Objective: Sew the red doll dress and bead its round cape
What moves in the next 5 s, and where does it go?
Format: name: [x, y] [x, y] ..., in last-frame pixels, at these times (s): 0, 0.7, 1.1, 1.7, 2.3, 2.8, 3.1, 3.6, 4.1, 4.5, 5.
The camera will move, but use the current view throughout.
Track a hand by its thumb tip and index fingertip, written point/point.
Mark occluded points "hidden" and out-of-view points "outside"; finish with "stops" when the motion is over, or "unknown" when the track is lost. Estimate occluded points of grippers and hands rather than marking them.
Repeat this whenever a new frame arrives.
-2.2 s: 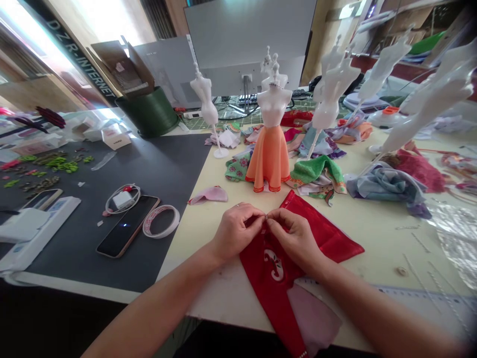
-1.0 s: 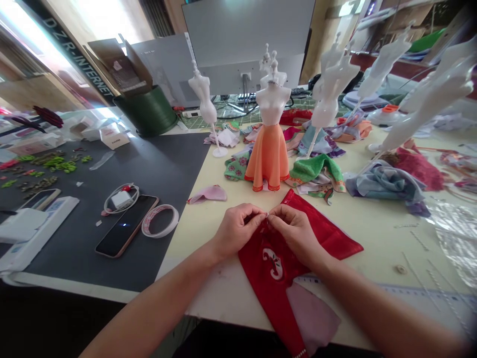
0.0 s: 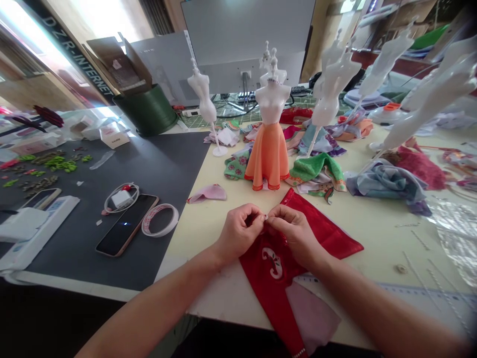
left hand: [263, 216]/[262, 224] [260, 215]/[262, 222] [262, 216]/[262, 223] [254, 201]/[254, 208] [257, 203]/[257, 211] [255, 201]/[256, 209] [259, 205]/[256, 210] [253, 199]/[255, 212] [255, 203]/[257, 210] [255, 207]/[255, 211] [242, 210]/[242, 206]
right hand: [268, 219]/[273, 225] [267, 218]/[268, 223] [268, 219]/[272, 222] [271, 211]/[273, 216] [263, 219]/[264, 224] [263, 218]/[264, 223] [263, 221]/[263, 225] [264, 220]/[264, 224] [262, 222]/[262, 225] [263, 218]/[262, 222] [265, 215]/[265, 217]

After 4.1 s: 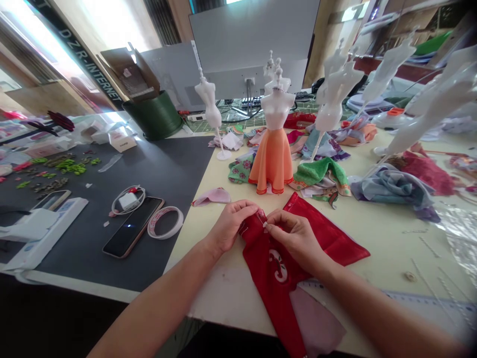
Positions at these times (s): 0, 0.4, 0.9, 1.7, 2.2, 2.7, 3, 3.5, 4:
left hand: [260, 206]/[261, 213] [259, 211]/[259, 215] [246, 213]/[246, 209] [264, 221]/[262, 225] [265, 221]/[264, 223] [254, 207]/[258, 211] [192, 248]/[192, 249] outside/[153, 349] [150, 341]/[155, 341]
right hand: [267, 225]/[267, 229] [268, 222]/[266, 225] [270, 219]/[270, 221] [265, 223]/[265, 228] [267, 221]/[266, 227] [273, 216]/[268, 213] [280, 212]/[276, 211] [277, 216]/[272, 215] [277, 222]/[269, 221]

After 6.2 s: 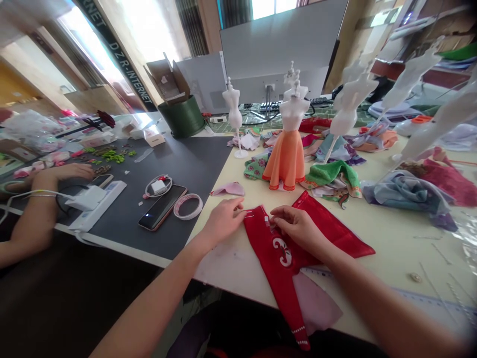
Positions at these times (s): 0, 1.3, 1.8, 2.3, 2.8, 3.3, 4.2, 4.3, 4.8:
left hand: [245, 211]/[248, 202] [277, 218]/[273, 210] [271, 219]/[269, 217] [275, 220]/[272, 222] [274, 218]/[273, 219] [273, 215]/[270, 216] [272, 218]/[264, 220] [272, 218]/[264, 221] [272, 220]/[269, 223]
right hand: [274, 218]/[270, 217] [278, 213]/[277, 199] [279, 216]/[276, 200] [277, 213]/[276, 199] [278, 212]/[277, 199] [278, 219]/[270, 216] [276, 218]/[272, 220] [278, 218]/[273, 221] [278, 221]/[278, 225]

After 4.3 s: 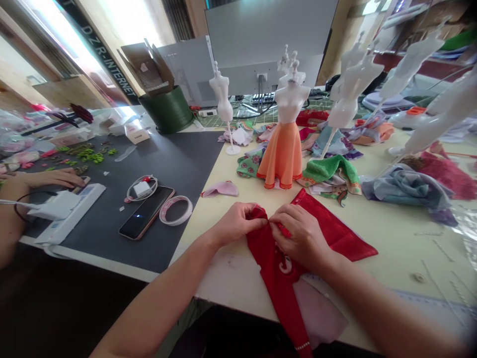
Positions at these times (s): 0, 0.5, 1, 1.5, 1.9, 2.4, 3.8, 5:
left hand: [269, 222]/[260, 225] [270, 225]/[266, 227] [267, 226]/[261, 227] [270, 226]/[262, 226] [267, 227]/[260, 228] [268, 223]/[264, 223] [269, 228]/[265, 228] [269, 219]/[267, 217]

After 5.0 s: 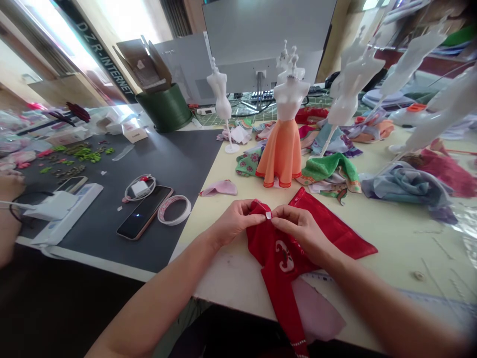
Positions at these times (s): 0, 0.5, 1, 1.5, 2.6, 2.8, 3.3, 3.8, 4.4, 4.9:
left hand: [268, 218]/[266, 216] [271, 219]/[266, 221] [268, 227]/[264, 227] [269, 218]/[268, 220] [266, 217]/[267, 220] [266, 217]/[268, 221] [270, 223]/[272, 216] [269, 223]/[270, 227] [267, 221]/[266, 227] [265, 218]/[266, 225]

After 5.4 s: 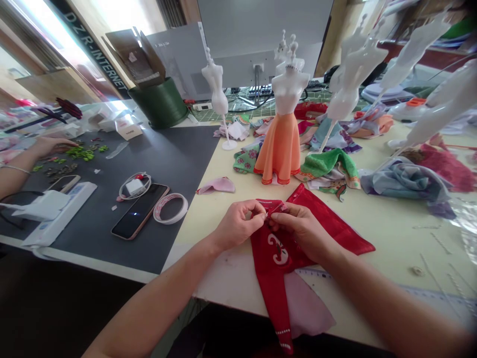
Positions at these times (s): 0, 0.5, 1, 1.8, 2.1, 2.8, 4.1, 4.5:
right hand: [271, 215]/[272, 220] [272, 216]/[272, 219] [272, 220]/[272, 224] [276, 220]/[273, 221] [278, 217]/[276, 218] [274, 230]/[272, 232] [273, 220]/[273, 230] [274, 221]/[284, 232]

